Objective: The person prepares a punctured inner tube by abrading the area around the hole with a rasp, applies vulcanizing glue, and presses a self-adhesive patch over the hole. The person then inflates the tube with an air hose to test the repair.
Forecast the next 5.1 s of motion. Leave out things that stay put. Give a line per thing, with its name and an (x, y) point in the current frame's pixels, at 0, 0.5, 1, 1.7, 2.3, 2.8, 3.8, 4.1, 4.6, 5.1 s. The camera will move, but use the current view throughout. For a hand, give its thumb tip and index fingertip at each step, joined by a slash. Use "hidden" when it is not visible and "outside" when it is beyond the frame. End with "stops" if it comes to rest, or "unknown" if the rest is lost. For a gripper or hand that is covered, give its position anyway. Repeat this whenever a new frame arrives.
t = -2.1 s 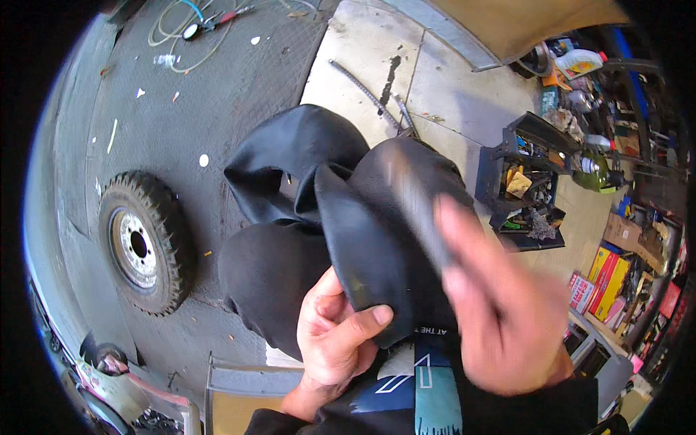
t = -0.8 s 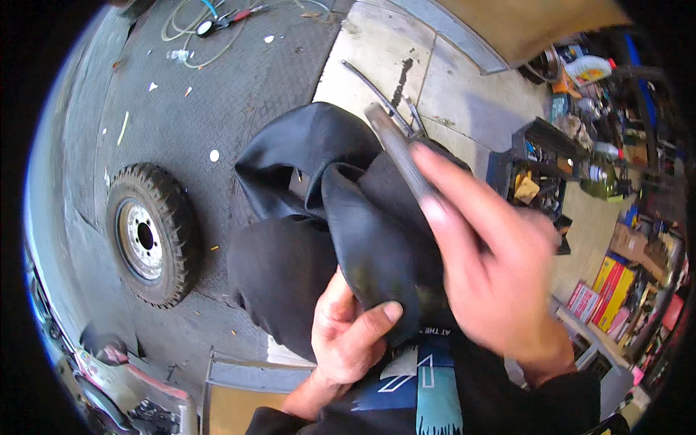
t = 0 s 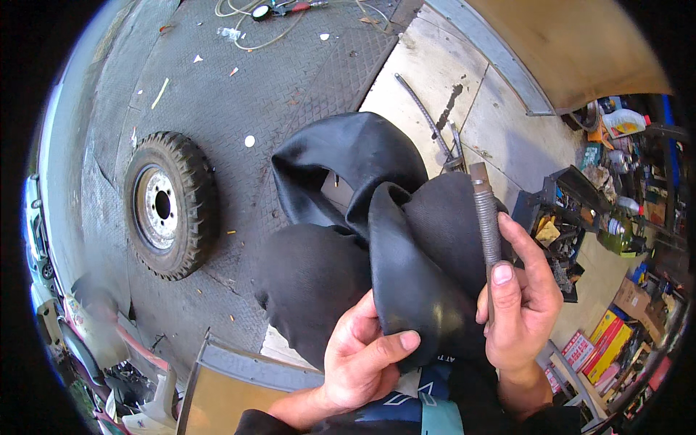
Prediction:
black rubber inner tube: (381, 212) (379, 212) (383, 217) (385, 222) (393, 223) (390, 215) (387, 214) (389, 215) stops
metal rasp: (492, 245) (480, 286) (447, 318) (443, 344) (487, 252) (443, 326) (476, 296) (478, 302) (513, 295) (474, 295)
left hand: (415, 336)/(420, 284) (420, 350)/(415, 286) (423, 341)/(422, 306) (425, 341)/(423, 300) (419, 349)/(424, 301) (419, 350)/(424, 298) (421, 348)/(429, 289) (424, 349)/(431, 295) (428, 343)/(422, 287) (426, 333)/(429, 282)
right hand: (497, 270)/(499, 225) (480, 312)/(489, 263) (454, 342)/(460, 300) (465, 336)/(469, 290) (478, 301)/(487, 255) (459, 330)/(461, 288) (478, 303)/(482, 257) (473, 312)/(477, 262) (508, 337)/(518, 300) (471, 301)/(474, 244)

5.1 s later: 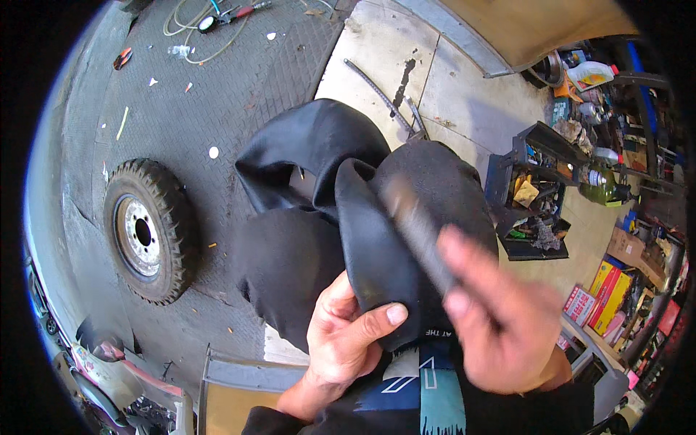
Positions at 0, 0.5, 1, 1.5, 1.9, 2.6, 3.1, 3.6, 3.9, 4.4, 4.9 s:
metal rasp: (437, 266) (392, 218) (462, 218) (462, 218) (460, 222) (414, 285) (443, 215) (419, 292) (435, 279) (394, 229) (431, 255)
left hand: (402, 313)/(395, 260) (402, 313)/(392, 257) (397, 332)/(396, 274) (398, 332)/(402, 273) (404, 329)/(397, 265) (412, 321)/(410, 278) (410, 318)/(410, 279) (403, 318)/(401, 274) (403, 319)/(401, 272) (408, 314)/(400, 263) (407, 318)/(395, 260)
right hand: (437, 273)/(427, 213) (424, 238)/(409, 192) (468, 252)/(473, 192) (467, 254)/(461, 201) (467, 252)/(462, 197) (432, 298)/(422, 251) (457, 267)/(452, 210) (438, 297)/(423, 244) (443, 280)/(431, 226) (427, 257)/(410, 205) (432, 270)/(416, 216)

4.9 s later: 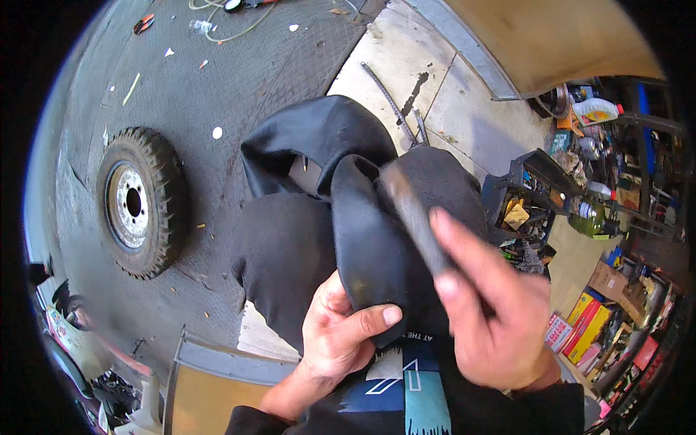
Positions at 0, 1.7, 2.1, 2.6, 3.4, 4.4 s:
black rubber inner tube: (345, 191) (350, 195) (343, 208) (348, 200) (349, 198) (356, 192)
metal rasp: (432, 252) (387, 284) (388, 240) (424, 294) (460, 257) (440, 207)
left hand: (397, 314)/(392, 257) (401, 331)/(405, 299) (400, 325)/(396, 276) (397, 328)/(393, 273) (394, 328)/(385, 259) (394, 321)/(397, 262)
right hand: (430, 267)/(422, 214) (421, 318)/(412, 270) (416, 277)/(409, 224) (435, 310)/(431, 249) (466, 279)/(465, 218) (431, 256)/(434, 194)

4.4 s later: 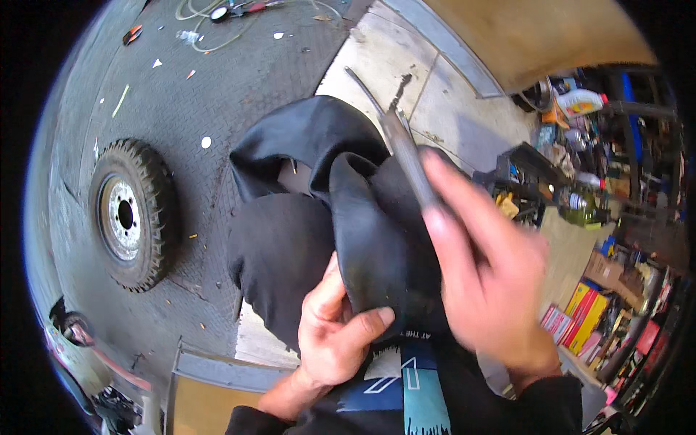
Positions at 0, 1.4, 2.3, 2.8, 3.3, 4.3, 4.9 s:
metal rasp: (425, 196) (376, 249) (470, 156) (449, 229) (438, 237) (463, 237) (411, 318)
left hand: (388, 315)/(387, 256) (393, 318)/(376, 237) (383, 313)/(374, 255) (369, 308)/(371, 252) (365, 308)/(373, 250) (370, 322)/(381, 238) (376, 324)/(367, 276)
right hand: (420, 245)/(418, 184) (406, 259)/(391, 211) (468, 180)/(467, 141) (455, 248)/(450, 202) (449, 257)/(443, 208) (475, 264)/(470, 209) (423, 329)/(419, 278)

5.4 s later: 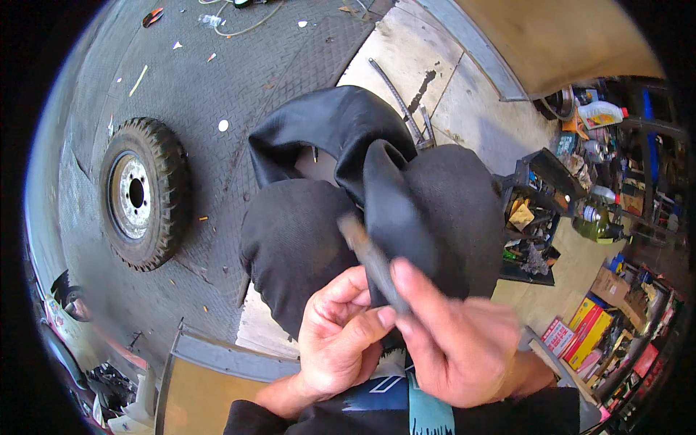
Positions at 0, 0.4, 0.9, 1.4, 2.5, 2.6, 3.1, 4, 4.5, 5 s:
black rubber inner tube: (374, 178) (362, 174) (363, 182) (364, 177) (363, 175) (367, 175) (375, 173) (374, 170) (361, 169) (358, 174)
metal rasp: (386, 285) (402, 247) (444, 281) (382, 261) (399, 207) (441, 262) (390, 252) (456, 282) (412, 229) (462, 206)
left hand: (386, 320)/(391, 270) (385, 318)/(391, 263) (385, 322)/(389, 261) (385, 325)/(388, 257) (387, 316)/(389, 235) (388, 316)/(387, 235) (389, 317)/(389, 237) (385, 298)/(398, 240) (388, 299)/(399, 247) (390, 304)/(401, 255)
right hand: (416, 315)/(414, 266) (432, 277)/(436, 217) (439, 306)/(440, 249) (421, 296)/(414, 241) (434, 270)/(428, 210) (440, 290)/(434, 225) (421, 272)/(417, 210) (458, 301)/(467, 245) (444, 257)/(436, 200) (462, 240)/(454, 179)

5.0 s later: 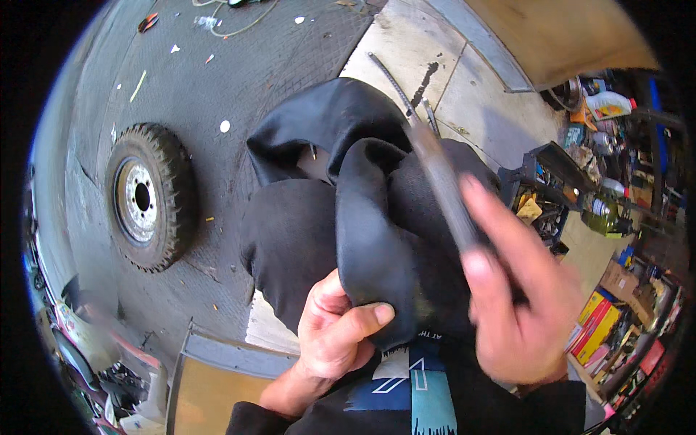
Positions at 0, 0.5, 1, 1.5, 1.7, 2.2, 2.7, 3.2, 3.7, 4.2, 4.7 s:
black rubber inner tube: (352, 179) (353, 182) (357, 184) (360, 174) (357, 178) (350, 180) (362, 174) (346, 191) (288, 149) (434, 140) (429, 136)
metal rasp: (457, 217) (409, 239) (438, 220) (406, 269) (423, 282) (393, 253) (541, 173) (522, 208) (559, 191) hidden hidden
left hand: (386, 311)/(397, 262) (385, 312)/(394, 260) (379, 318)/(390, 261) (383, 312)/(395, 255) (383, 314)/(397, 259) (388, 311)/(399, 254) (384, 335)/(401, 261) (319, 311)/(310, 231) (223, 128)/(229, 106) (437, 159)/(433, 130) (433, 157)/(432, 141)
right hand: (456, 253)/(447, 189) (435, 260)/(420, 205) (446, 268)/(440, 210) (430, 276)/(418, 222) (429, 287)/(418, 227) (428, 260)/(416, 203) (546, 178)/(545, 157) (521, 224)/(528, 213) (565, 206)/(573, 194) (605, 249)/(614, 230) (605, 247)/(612, 231)

